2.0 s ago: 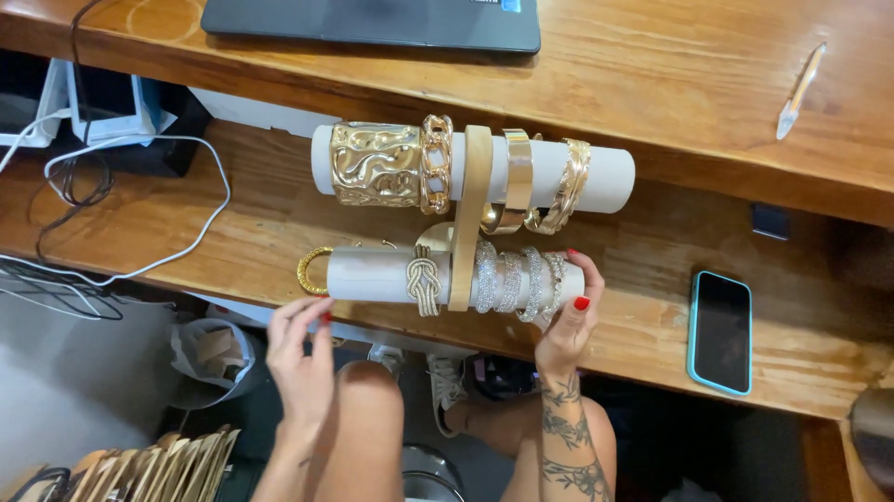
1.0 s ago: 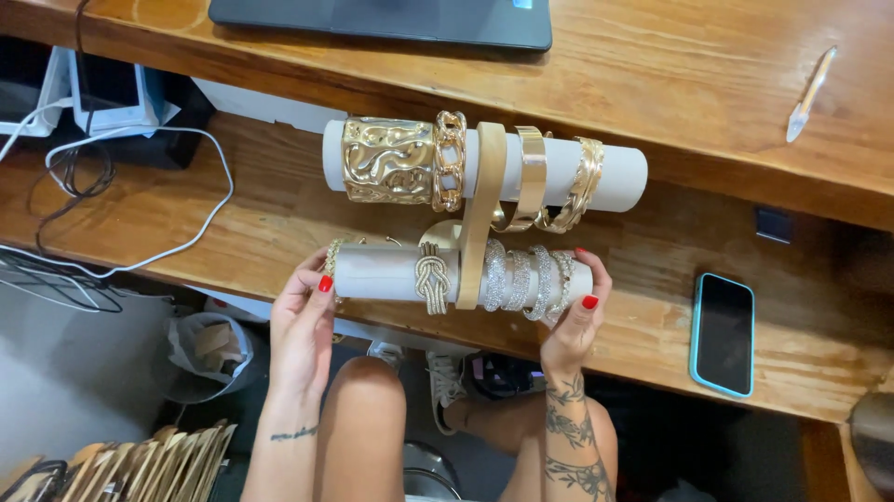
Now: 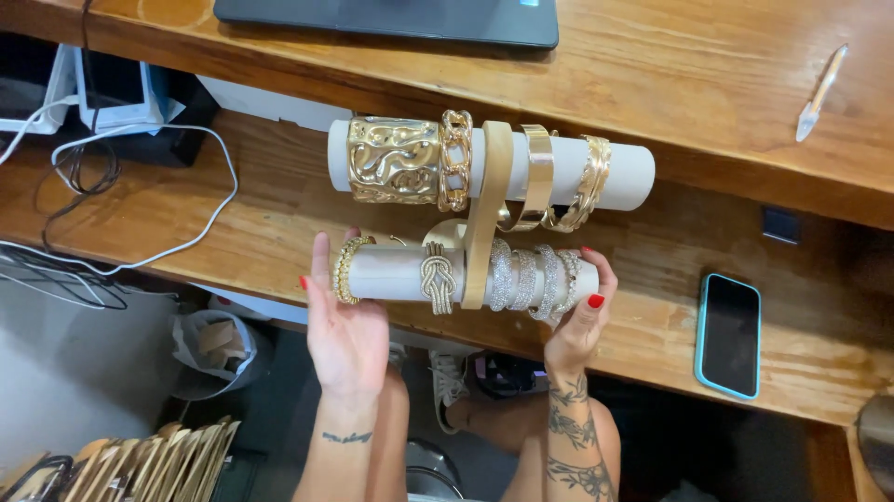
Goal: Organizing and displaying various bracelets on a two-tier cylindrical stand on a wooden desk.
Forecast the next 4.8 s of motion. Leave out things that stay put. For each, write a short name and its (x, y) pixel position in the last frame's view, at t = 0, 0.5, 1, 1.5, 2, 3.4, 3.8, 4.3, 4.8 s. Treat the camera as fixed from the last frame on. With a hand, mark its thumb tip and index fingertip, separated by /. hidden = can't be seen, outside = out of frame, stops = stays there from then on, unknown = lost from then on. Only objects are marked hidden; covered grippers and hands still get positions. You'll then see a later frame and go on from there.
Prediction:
gold beaded bracelet: (346, 268) (384, 258) (396, 258) stops
thin gold bow cuff: (388, 241) hidden hidden hidden (331, 244) (362, 268) stops
jeweled crystal bracelet: (570, 283) (570, 283) (570, 283) (570, 283) (570, 283) (570, 283) (558, 278) (603, 275) hidden
left hand: (304, 276)/(320, 233) (364, 258)/(343, 222) (363, 259)/(362, 235) (362, 279)/(358, 273) (323, 266)/(318, 257) (318, 227)/(363, 221) (329, 234)/(363, 225) (334, 237)/(362, 230) (333, 243)/(361, 231)
right hand: (604, 298)/(588, 254) (599, 306)/(589, 263) (600, 310)/(593, 269) (592, 312)/(585, 266) (589, 310)/(582, 265) (600, 310)/(594, 255) (556, 301)/(588, 244) (594, 297)/(618, 257) (581, 297)/(587, 258)

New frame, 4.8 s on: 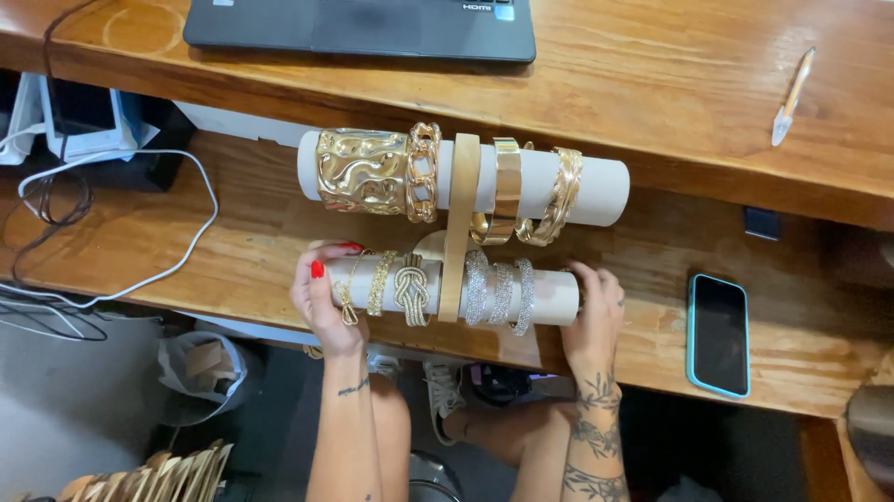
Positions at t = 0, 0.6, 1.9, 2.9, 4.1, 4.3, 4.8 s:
braided gold bangle: (562, 195) (581, 187) (615, 256) stops
smooth polished gold cuff: (504, 191) (504, 191) (506, 192) (600, 250) stops
right hand: (570, 305)/(574, 266) (555, 238)/(564, 234) (498, 250)/(504, 241) (607, 282)/(607, 278) (613, 268)/(560, 285) (627, 284)/(570, 295) (631, 292)/(574, 304)

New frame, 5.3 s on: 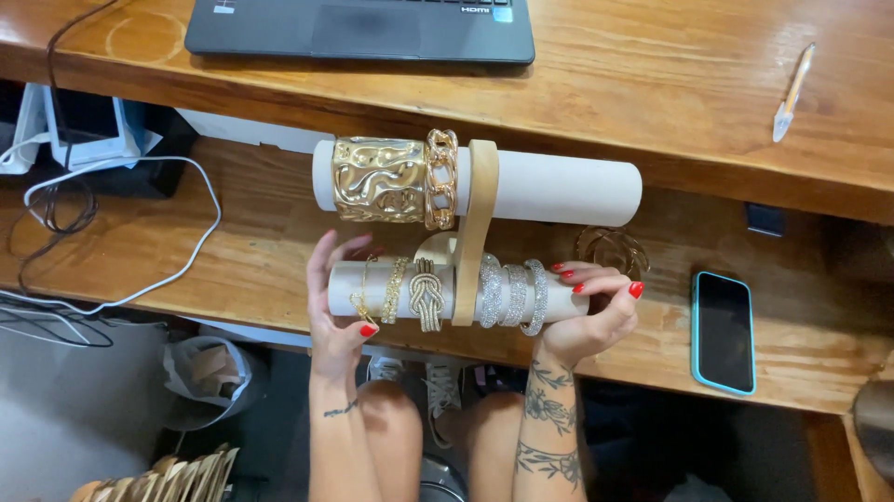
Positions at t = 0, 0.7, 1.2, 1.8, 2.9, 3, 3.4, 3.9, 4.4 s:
gold beaded bracelet: (394, 289) (394, 289) (394, 289) (394, 289) (313, 304) (292, 303) (322, 319) (306, 290) (284, 263)
thin gold bow cuff: (362, 298) (306, 286) hidden hidden (275, 231) stops
left hand: (377, 329)/(329, 230) (287, 294)/(249, 256) (326, 268)/(325, 253) (305, 231)/(302, 227) (333, 335)/(323, 264) (322, 328)/(302, 253) (347, 339)/(324, 290) (326, 309)/(306, 264) (411, 355)/(394, 271)

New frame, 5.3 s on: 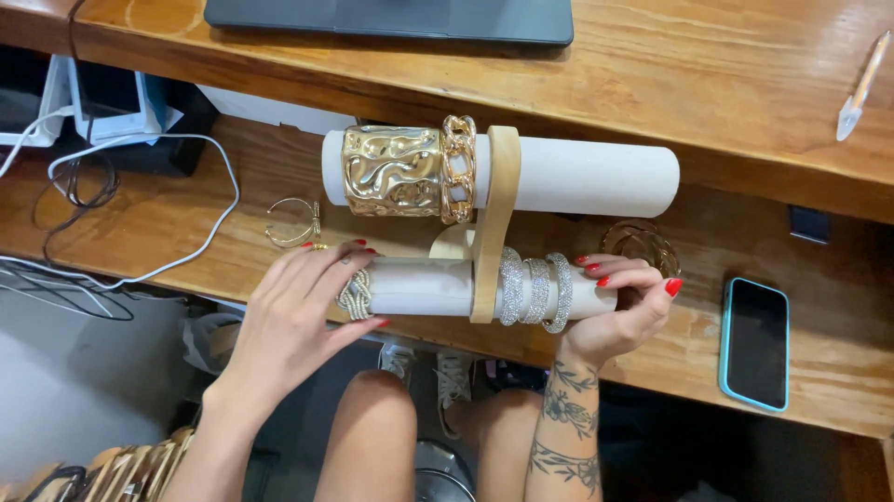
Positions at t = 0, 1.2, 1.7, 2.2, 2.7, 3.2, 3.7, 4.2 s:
rope knot cuff bracelet: (355, 291) (368, 259) stops
wide hammered gold cuff: (393, 170) (393, 170) (395, 176) (295, 174) (305, 172) (319, 170) stops
chunky gold chain-link bracelet: (458, 169) (458, 169) (458, 169) (458, 169) (458, 169) (458, 169) (465, 179) (298, 175)
left hand: (385, 318)/(366, 260) (295, 248)/(280, 214) (397, 192)/(424, 114) (342, 200)/(276, 134) (383, 194)/(334, 152) (275, 189)/(240, 143) (470, 241)/(490, 132) (332, 200)/(299, 126)

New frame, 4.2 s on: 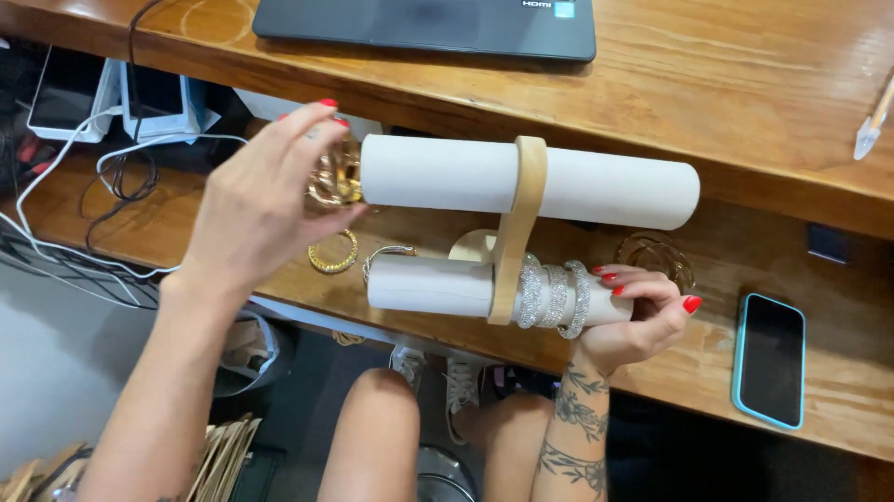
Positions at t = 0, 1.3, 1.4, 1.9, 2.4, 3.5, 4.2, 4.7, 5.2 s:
chunky gold chain-link bracelet: (332, 173) (425, 220) stops
left hand: (361, 198)/(338, 127) (438, 238)/(420, 234) (439, 241)/(421, 237) (364, 211)/(382, 214) (344, 244)/(394, 255) (369, 261)/(389, 271) stops

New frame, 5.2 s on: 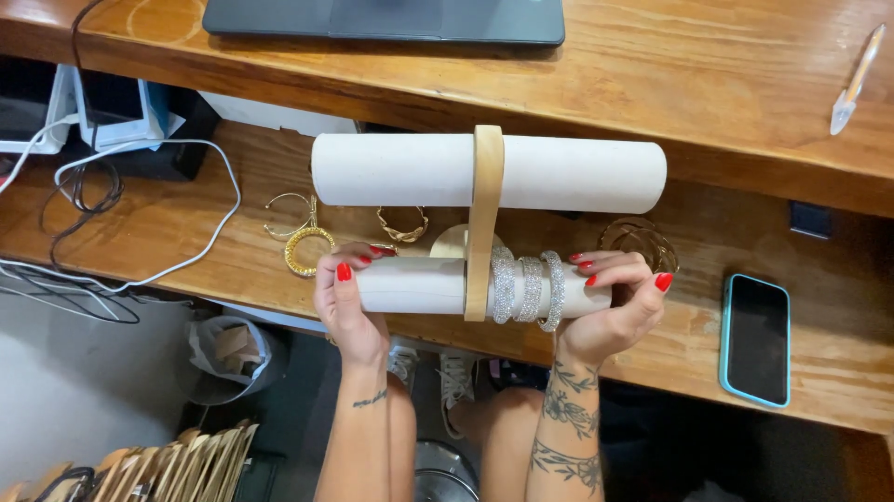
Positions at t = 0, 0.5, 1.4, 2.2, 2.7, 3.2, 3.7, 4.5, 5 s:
jeweled crystal bracelet: hidden (616, 284) (599, 269) (599, 298) (602, 288) (592, 282) stops
smooth polished gold cuff: (627, 241) (627, 241) (627, 241) (627, 241) (627, 241) (627, 241) (627, 241) (624, 245) (696, 205)
right hand: (667, 280)/(592, 295) (703, 290)/(622, 287) (610, 287)/(621, 254) (609, 330)/(613, 279) (586, 323)/(608, 274) (586, 317)/(597, 247) (620, 308)/(642, 251) (630, 272)/(631, 266) (684, 261)/(681, 254)

